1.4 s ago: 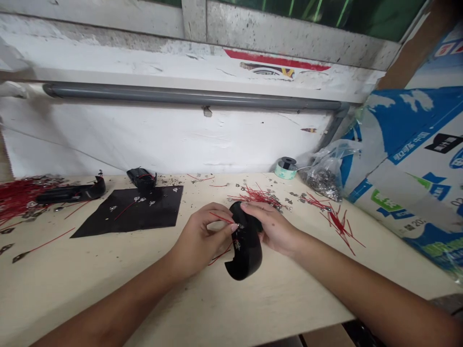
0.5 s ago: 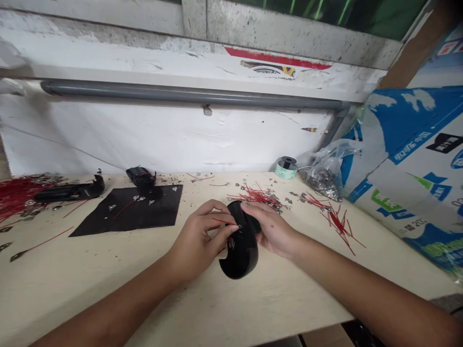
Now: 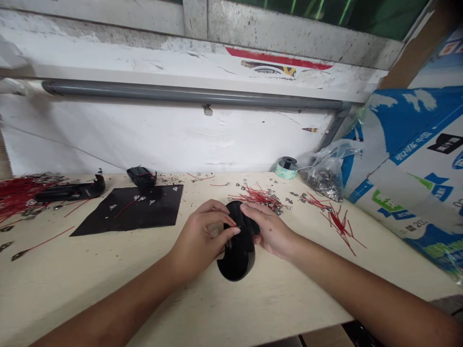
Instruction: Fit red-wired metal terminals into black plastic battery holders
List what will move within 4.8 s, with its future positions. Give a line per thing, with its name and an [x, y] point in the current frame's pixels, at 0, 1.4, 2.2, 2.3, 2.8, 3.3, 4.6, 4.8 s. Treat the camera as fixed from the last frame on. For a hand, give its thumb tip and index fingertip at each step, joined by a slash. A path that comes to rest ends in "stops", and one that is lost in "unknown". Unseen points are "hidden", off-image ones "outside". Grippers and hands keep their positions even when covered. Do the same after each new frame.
black plastic battery holder: [238, 244] [227, 227] [229, 232] [229, 232] [229, 232] [227, 226] [232, 236] [230, 231]
red-wired metal terminal: [228, 225] [238, 213] [239, 217] [239, 217] [239, 217] [233, 213] [239, 247] [238, 237]
small green tool: hidden [243, 223] [243, 227] [242, 227] [243, 230] [248, 215] [255, 225] [255, 227]
left hand: [238, 227]/[237, 227] [231, 213]/[231, 202] [232, 219]/[231, 207] [231, 219]/[231, 208] [233, 219]/[231, 207] [232, 213]/[231, 203] [237, 225]/[236, 208] [235, 221]/[233, 208]
right hand: [238, 206]/[237, 213] [238, 215]/[240, 213] [233, 218]/[241, 218] [233, 219]/[241, 219] [233, 220]/[241, 220] [244, 205]/[246, 203] [236, 224]/[236, 218] [240, 218]/[237, 203]

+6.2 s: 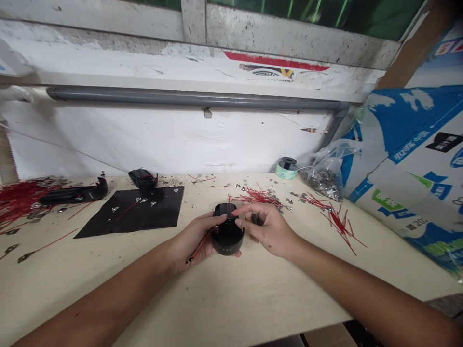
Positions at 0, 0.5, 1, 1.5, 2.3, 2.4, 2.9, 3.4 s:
red-wired metal terminal: [230, 204] [233, 212] [228, 212] [221, 204] [226, 212] [226, 213] [230, 217] [233, 223]
small green tool: [256, 220] [255, 221] [253, 223] [256, 218] [253, 235] [253, 236] [258, 222] [258, 226]
left hand: [231, 215]/[240, 216] [236, 219]/[240, 213] [235, 221]/[240, 215] [227, 216]/[236, 224] [236, 222]/[240, 220] [237, 223]/[241, 220] [229, 211]/[230, 210] [232, 215]/[236, 212]
right hand: [235, 220]/[233, 216] [234, 219]/[236, 225] [233, 220]/[233, 229] [236, 214]/[234, 212] [231, 223]/[232, 217] [231, 223]/[232, 218] [237, 224]/[233, 221] [237, 226]/[234, 227]

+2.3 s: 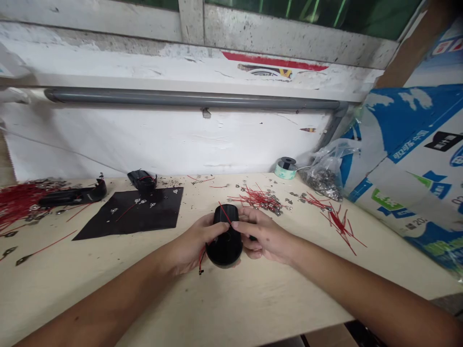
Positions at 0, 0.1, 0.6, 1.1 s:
red-wired metal terminal: [225, 213] [225, 214] [229, 218] [232, 223]
small green tool: [252, 236] [252, 237] [257, 223] [257, 226]
left hand: [235, 223]/[239, 220] [236, 223]/[240, 220] [228, 212]/[230, 210] [231, 216]/[235, 213]
right hand: [231, 224]/[232, 218] [230, 224]/[231, 219] [236, 225]/[233, 222] [236, 227]/[233, 228]

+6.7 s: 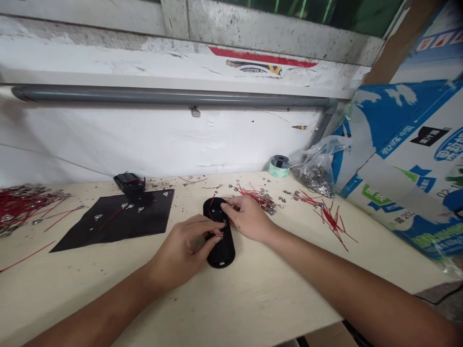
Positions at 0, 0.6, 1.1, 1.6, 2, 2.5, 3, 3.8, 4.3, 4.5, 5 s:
black plastic battery holder: [219, 232] [197, 237] [197, 237] [197, 237] [197, 237] [197, 237] [197, 237] [197, 237] [199, 231] [205, 232] [210, 227]
small green tool: hidden [234, 214] [223, 218] [222, 219] [222, 218] [223, 218] [223, 217] [223, 214] [232, 214] [230, 224] [233, 215]
small metal terminal: [222, 227] [224, 227] [214, 226] [214, 229] [215, 228] [216, 228] [215, 228] [215, 226] [210, 216] [210, 217] [203, 208]
left hand: [218, 235]/[227, 227] [218, 232]/[226, 232] [211, 229]/[220, 233] [211, 231]/[223, 235] [212, 229]/[222, 234] [212, 228]/[224, 232] [213, 226]/[224, 230] [213, 226]/[220, 233] [207, 219]/[211, 225] [207, 219]/[213, 222] [200, 214]/[205, 209]
right hand: [222, 204]/[228, 218] [228, 202]/[222, 199] [214, 219]/[219, 225] [211, 220]/[216, 222] [212, 220]/[216, 223] [213, 219]/[221, 232] [213, 219]/[218, 229] [213, 216]/[217, 220] [222, 215]/[221, 219] [216, 226]/[225, 236] [216, 218]/[224, 220]

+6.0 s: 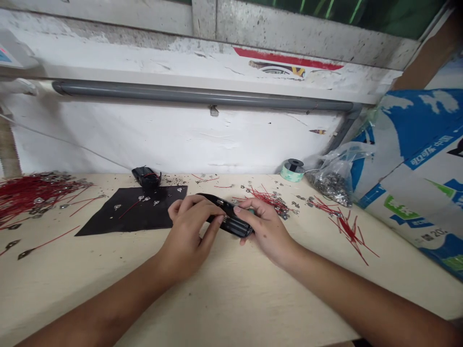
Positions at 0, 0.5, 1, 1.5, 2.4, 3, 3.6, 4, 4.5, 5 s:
black plastic battery holder: [224, 216] [224, 213] [224, 211] [224, 213] [227, 219] [242, 253] [250, 240] [242, 250] [241, 240] [242, 247]
small metal terminal: [224, 217] [221, 210] [220, 214] [220, 213] hidden hidden [229, 220] [236, 226] [234, 234] [234, 238]
left hand: [218, 217]/[224, 216] [216, 212]/[219, 207] [214, 215]/[217, 216] [214, 214]/[218, 214] [218, 218]/[224, 203] [235, 237]/[239, 244] [231, 227]/[239, 219] [226, 233]/[246, 230] [228, 228]/[238, 228] [233, 231]/[240, 241]
right hand: [234, 208]/[238, 212] [236, 208]/[240, 212] [232, 214]/[240, 219] [231, 217]/[239, 223] [237, 207]/[245, 215] [248, 219]/[252, 221] [248, 191]/[241, 216] [240, 197]/[235, 219] [248, 193]/[239, 215] [243, 196]/[244, 221]

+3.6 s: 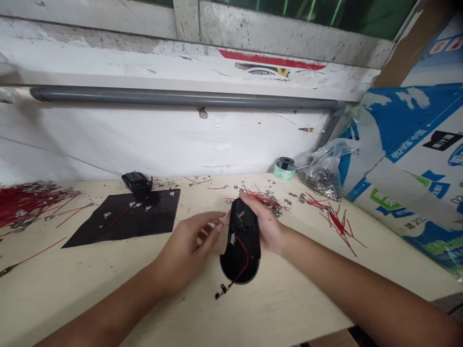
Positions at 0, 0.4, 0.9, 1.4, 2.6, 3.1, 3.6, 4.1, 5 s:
black plastic battery holder: [242, 241] [233, 251] [233, 241] [233, 248] [235, 256] [234, 258] [232, 248] [223, 227] [222, 231]
small green tool: hidden hidden hidden hidden hidden hidden hidden [248, 205] [228, 227]
small metal terminal: [221, 222] [227, 228] [225, 235] [226, 240] [228, 246] [229, 247] hidden hidden hidden
left hand: [223, 229]/[230, 220] [217, 236]/[237, 231] [219, 230]/[229, 229] [225, 232]/[232, 242] [224, 238]/[234, 245] [224, 241]/[237, 248] [234, 232]/[241, 226] [223, 221]/[226, 217] [220, 221]/[223, 213]
right hand: [238, 192]/[233, 217] [230, 198]/[226, 220] [238, 194]/[230, 217] [232, 197]/[235, 222] [232, 201]/[233, 223] [232, 202]/[230, 222] [235, 194]/[232, 224] [241, 194]/[243, 197] [220, 220]/[225, 218]

